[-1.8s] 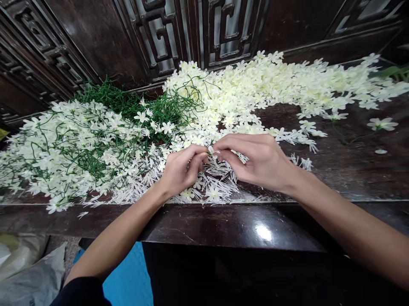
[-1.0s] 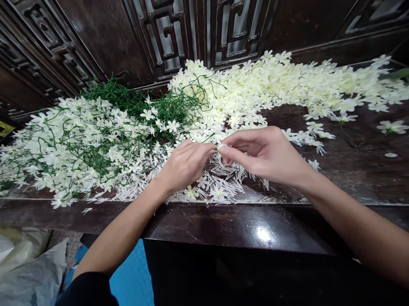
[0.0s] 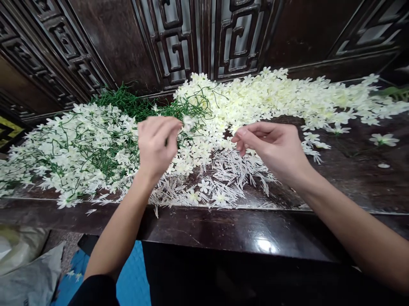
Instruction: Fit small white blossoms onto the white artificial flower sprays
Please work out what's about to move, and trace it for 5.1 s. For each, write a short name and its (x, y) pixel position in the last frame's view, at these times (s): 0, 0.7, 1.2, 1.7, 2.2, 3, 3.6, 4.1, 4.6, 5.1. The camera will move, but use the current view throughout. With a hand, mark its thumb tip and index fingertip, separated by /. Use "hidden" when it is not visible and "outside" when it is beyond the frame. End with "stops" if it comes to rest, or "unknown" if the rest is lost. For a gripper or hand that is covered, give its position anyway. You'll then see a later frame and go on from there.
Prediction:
green sprig with white blossoms: hidden hidden (181, 138) (191, 144) (209, 150) (208, 153) (212, 151) stops
small white blossom: hidden hidden hidden hidden (224, 145) (218, 151) (219, 152) (219, 151) (220, 152) (223, 153)
left hand: (177, 127)/(185, 127) (184, 144)/(192, 135) (185, 130)/(178, 108) (196, 134)/(201, 144) (208, 148)/(212, 155) (211, 155)/(214, 143) (217, 155)/(217, 138) (218, 156)/(216, 138) (218, 157)/(217, 138) (221, 159)/(218, 140)
right hand: (232, 135)/(232, 143) (223, 148)/(223, 153) (219, 161)/(215, 149) (228, 150)/(221, 154) (232, 148)/(222, 146) (228, 153)/(217, 153) (224, 155)/(215, 157) (225, 154)/(218, 155) (225, 156)/(222, 152) (220, 158)/(219, 160)

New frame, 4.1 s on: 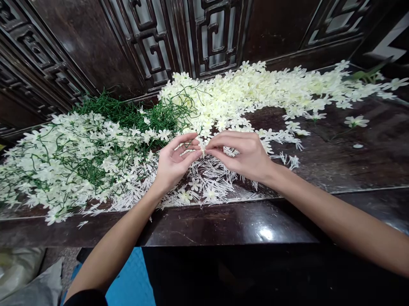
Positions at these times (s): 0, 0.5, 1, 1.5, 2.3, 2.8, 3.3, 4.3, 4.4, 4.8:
green sprig with white blossoms: (197, 149) (198, 149) (199, 151) (200, 155) (205, 152) (204, 153) (203, 155) (203, 157) stops
small white blossom: (203, 149) (204, 150) (207, 151) (213, 140) (209, 148) (208, 150) (207, 153) (207, 156) stops
left hand: (203, 154)/(199, 136) (203, 155)/(199, 137) (205, 157)/(200, 139) (203, 154)/(201, 140) (205, 155)/(207, 154) (205, 155)/(209, 157) (205, 154)/(206, 161) (201, 157)/(206, 161) (200, 157)/(206, 160) (194, 160)/(206, 162)
right hand: (209, 151)/(202, 154) (209, 153)/(206, 150) (204, 156)/(205, 158) (209, 143)/(213, 145) (210, 151)/(210, 155) (211, 153)/(210, 158) (211, 155)/(207, 158) (213, 156)/(210, 162) (213, 157)/(210, 162) (204, 163)/(206, 167)

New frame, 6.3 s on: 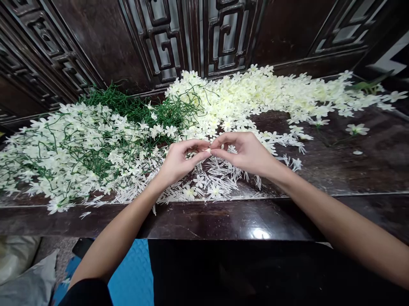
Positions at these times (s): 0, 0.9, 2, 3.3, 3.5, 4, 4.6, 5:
green sprig with white blossoms: (206, 150) (199, 146) (209, 151) (211, 151) (210, 150) (209, 149) (198, 141) (198, 144)
left hand: (211, 154)/(212, 147) (199, 144)/(202, 142) (215, 159)/(215, 147) (213, 152)/(215, 148) (212, 150)/(214, 148) (213, 152)/(212, 150) (197, 135)/(203, 132) (194, 135)/(201, 132)
right hand: (212, 151)/(208, 150) (209, 169)/(206, 171) (218, 153)/(215, 152) (216, 149)/(211, 151) (215, 151)/(209, 151) (209, 161)/(206, 151) (211, 153)/(215, 153) (215, 151)/(216, 150)

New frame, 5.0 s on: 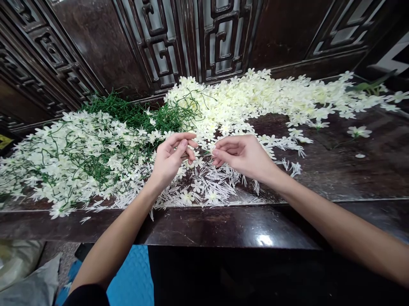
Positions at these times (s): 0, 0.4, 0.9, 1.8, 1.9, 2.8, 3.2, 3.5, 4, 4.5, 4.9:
green sprig with white blossoms: (194, 150) (205, 157) (206, 153) (205, 153) (205, 154) (207, 158) (207, 158) (207, 158) (206, 160) (206, 149) (202, 145)
left hand: (190, 141)/(197, 138) (209, 163)/(205, 160) (205, 157)/(204, 161) (204, 154)/(207, 159) (204, 153)/(207, 158) (209, 157)/(209, 164) (207, 158)/(210, 162) (206, 158)/(210, 159) (198, 160)/(210, 164) (202, 153)/(205, 151) (195, 148)/(197, 147)
right hand: (211, 157)/(212, 156) (207, 161)/(207, 161) (212, 151)/(216, 151) (212, 156)/(209, 158) (212, 156)/(209, 159) (214, 158)/(208, 162) (215, 158)/(210, 163) (212, 161)/(209, 165) (205, 168)/(210, 169) (209, 164)/(205, 143) (213, 147)/(211, 144)

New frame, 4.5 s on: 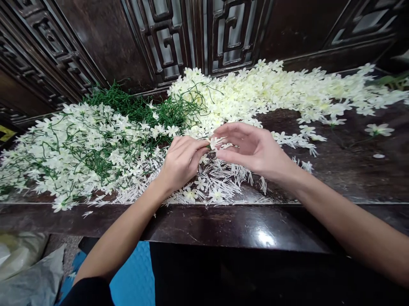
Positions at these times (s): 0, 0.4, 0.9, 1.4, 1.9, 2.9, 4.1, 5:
green sprig with white blossoms: (212, 144) (208, 140) (135, 102) hidden hidden hidden hidden hidden
bunch of green stems: (185, 110) (185, 110) (185, 110) (185, 110) (185, 110) (185, 110) (211, 119) (213, 120)
left hand: (207, 149)/(211, 147) (200, 143)/(202, 142) (136, 115)/(136, 112) unknown
right hand: (216, 161)/(212, 139) (220, 143)/(218, 140) (226, 136)/(224, 135) (218, 148)/(216, 148) (217, 151)/(214, 154) (215, 152)/(215, 153) (217, 153)/(216, 150) (235, 157)/(212, 154)

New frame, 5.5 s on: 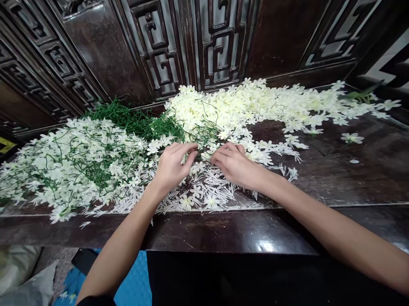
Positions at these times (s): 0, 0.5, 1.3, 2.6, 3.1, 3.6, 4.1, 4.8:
thin green stem: (195, 151) (191, 149) (203, 155) (203, 155) (204, 156) (199, 157) (202, 157) (204, 157)
small white blossom: hidden (218, 145) (209, 156) (208, 154) (210, 153) (205, 158) (207, 157) (209, 154)
left hand: (197, 153)/(200, 146) (194, 145)/(195, 137) (210, 160)/(207, 153) (210, 166)/(208, 148) (212, 169)/(211, 152) (204, 155)/(204, 149) (205, 153)/(207, 154) (209, 160)/(206, 154)
right hand: (223, 164)/(211, 166) (218, 145)/(215, 143) (210, 158)/(207, 157) (208, 164)/(209, 154) (208, 160)/(208, 151) (211, 155)/(212, 152) (207, 164)/(207, 159) (213, 157)/(205, 156)

